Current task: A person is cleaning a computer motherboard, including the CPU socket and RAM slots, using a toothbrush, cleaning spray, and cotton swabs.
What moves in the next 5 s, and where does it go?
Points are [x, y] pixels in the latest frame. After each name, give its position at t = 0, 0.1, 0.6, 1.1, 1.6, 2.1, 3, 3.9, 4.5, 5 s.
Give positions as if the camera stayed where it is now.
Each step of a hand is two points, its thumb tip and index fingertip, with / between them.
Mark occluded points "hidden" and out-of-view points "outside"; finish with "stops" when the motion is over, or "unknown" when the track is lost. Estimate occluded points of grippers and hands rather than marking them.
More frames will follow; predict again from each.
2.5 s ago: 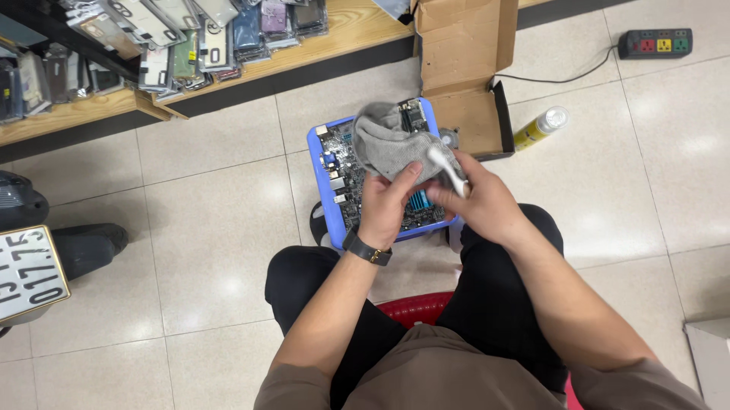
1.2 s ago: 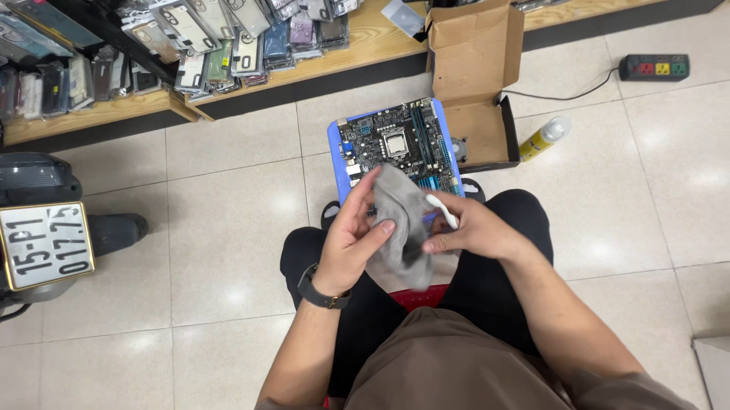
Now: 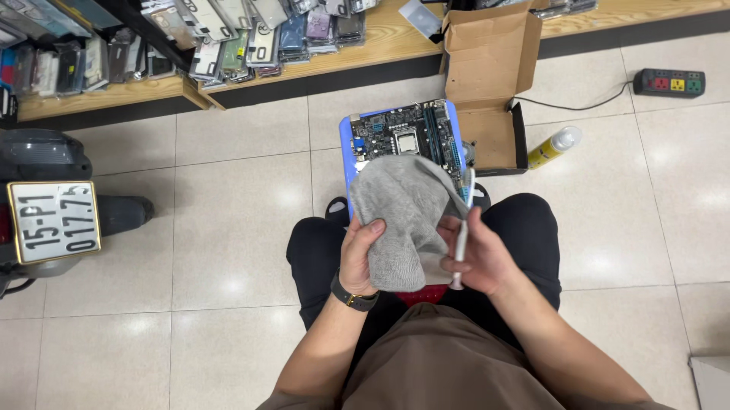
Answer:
gray cloth: [401, 216] [402, 224] [410, 192] [409, 187] [413, 228] [438, 207] [475, 147] stops
white toothbrush: [464, 228] [464, 223] [527, 155] [524, 142] [440, 191] [512, 187] [537, 109] [478, 105] [445, 96] [468, 148]
left hand: [385, 232]/[380, 200] [381, 235]/[377, 203] [342, 205]/[342, 188] [327, 200]/[330, 198] [421, 232]/[402, 201] [426, 234]/[408, 186] [449, 255]/[449, 251] [413, 119]/[398, 110] [376, 195]/[369, 204] [351, 172]/[330, 170]
right hand: [477, 212]/[440, 228] [465, 222]/[450, 228] [485, 171]/[489, 141] [495, 168]/[498, 157] [413, 211]/[409, 207] [473, 209]/[475, 196] [516, 125]/[520, 125] [461, 126]/[465, 125] [436, 104]/[448, 110] [460, 168]/[463, 173]

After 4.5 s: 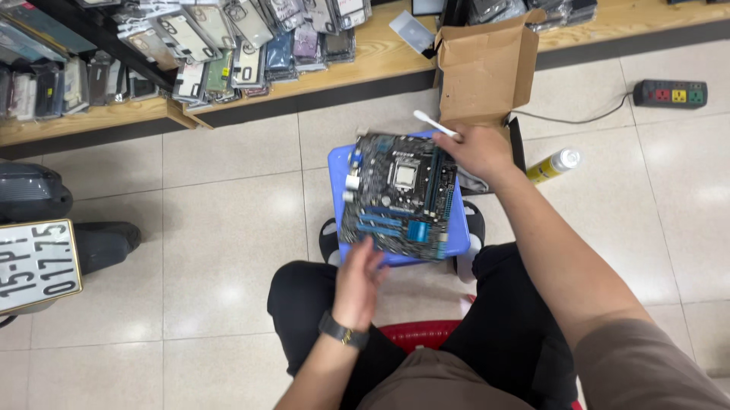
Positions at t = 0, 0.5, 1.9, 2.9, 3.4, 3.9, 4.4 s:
white toothbrush: [441, 128] [468, 179] [457, 193] [464, 184] stops
left hand: [373, 242]/[366, 244] [345, 212]/[323, 206] [376, 230]/[331, 224] stops
right hand: [433, 139]/[445, 141] [460, 201]/[463, 203] [450, 221]/[456, 213] [454, 211]/[455, 211] stops

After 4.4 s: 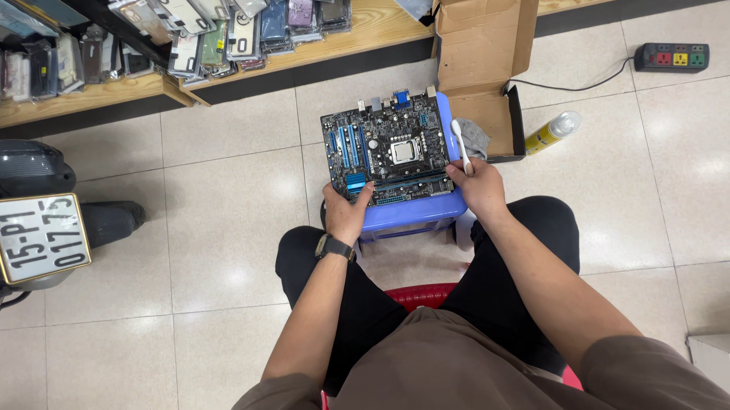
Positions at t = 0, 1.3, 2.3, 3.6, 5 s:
white toothbrush: [463, 149] [444, 152] [441, 150] [423, 154] [412, 136]
left hand: [375, 185]/[335, 188] [376, 184]/[373, 184] [377, 183]/[374, 187] [388, 184]/[368, 178] [387, 184]/[366, 179]
right hand: [450, 174]/[452, 171] [439, 173]/[441, 167] [436, 175]/[438, 170] [413, 167]/[425, 158] [420, 151]/[420, 133]

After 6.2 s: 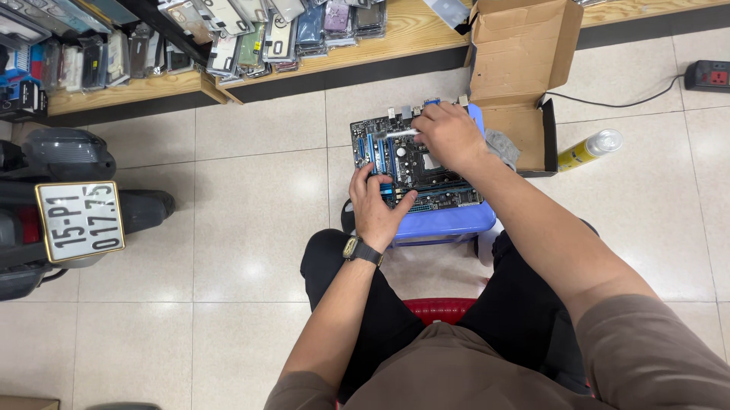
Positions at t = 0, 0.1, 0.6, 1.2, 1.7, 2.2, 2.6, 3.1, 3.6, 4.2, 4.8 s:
white toothbrush: [406, 133] [408, 128] [409, 126] [425, 130] stops
black RAM stick: [436, 187] [436, 187] [436, 187] [426, 190] [426, 182] [426, 174] [426, 168] [404, 168] [381, 144] stops
left hand: [415, 196]/[392, 188] [416, 196]/[392, 188] [413, 196]/[386, 184] [407, 193]/[360, 179] [421, 196]/[365, 173] unknown
right hand: [414, 144]/[419, 134] [415, 141]/[420, 131] [419, 137]/[425, 128] [424, 184]/[427, 182] [423, 194]/[429, 191] [428, 192]/[428, 190] [429, 171]/[430, 168] [420, 180]/[420, 169] [425, 172]/[427, 154] [417, 197]/[419, 192] [419, 202]/[423, 201]

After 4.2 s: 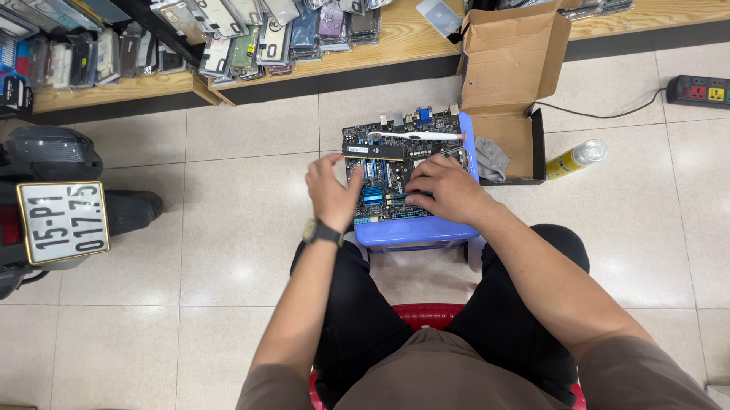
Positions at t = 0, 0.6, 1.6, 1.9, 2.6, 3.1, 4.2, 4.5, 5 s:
left hand: [360, 169]/[345, 168] [413, 219]/[392, 190] [410, 222]/[392, 192] [410, 220]/[393, 193] [405, 204]/[401, 202] [400, 205]/[394, 199] [386, 201]/[346, 195] [389, 203]/[346, 193] [410, 223]/[382, 186]
right hand: [408, 199]/[411, 194] [410, 205]/[415, 203] [424, 200]/[418, 205] [436, 209]/[437, 197] [443, 204]/[450, 198] [444, 207]/[450, 196] [470, 196]/[471, 192] [473, 190]/[474, 186] [395, 207]/[395, 200]

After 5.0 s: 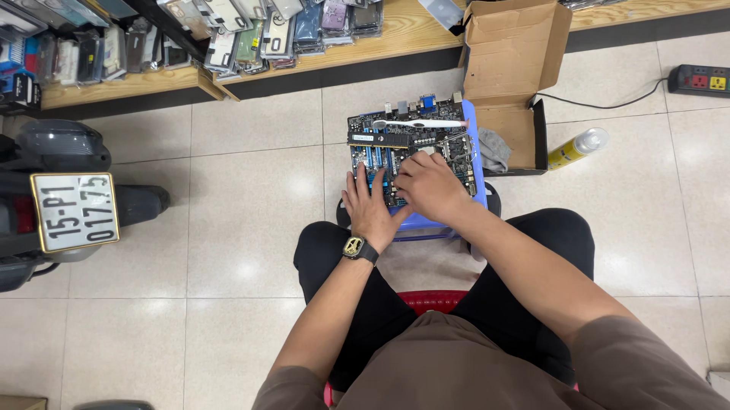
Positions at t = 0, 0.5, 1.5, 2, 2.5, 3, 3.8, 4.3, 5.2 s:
black RAM stick: hidden hidden [395, 158] [378, 158] [384, 153] stops
yellow spray can: [574, 150] [574, 150] [574, 150] [574, 150] [579, 144] [574, 149] [593, 250] [469, 272] [469, 261]
clear spray can cap: [595, 139] [595, 139] [595, 139] [595, 139] [602, 136] [592, 142] [712, 287] [592, 221] [522, 182]
left hand: [417, 212]/[389, 176] [419, 210]/[386, 178] [373, 167]/[373, 168] [362, 159]/[358, 159] [360, 159]/[342, 154] [343, 153]/[336, 150] [621, 296]/[601, 217] [496, 308]/[482, 259] [493, 275]/[477, 238]
right hand: [401, 196]/[402, 189] [407, 189]/[408, 189] [430, 157]/[436, 158] [459, 146]/[460, 147] [587, 139]/[615, 130] [576, 155]/[610, 134] [659, 309]/[727, 221] unknown

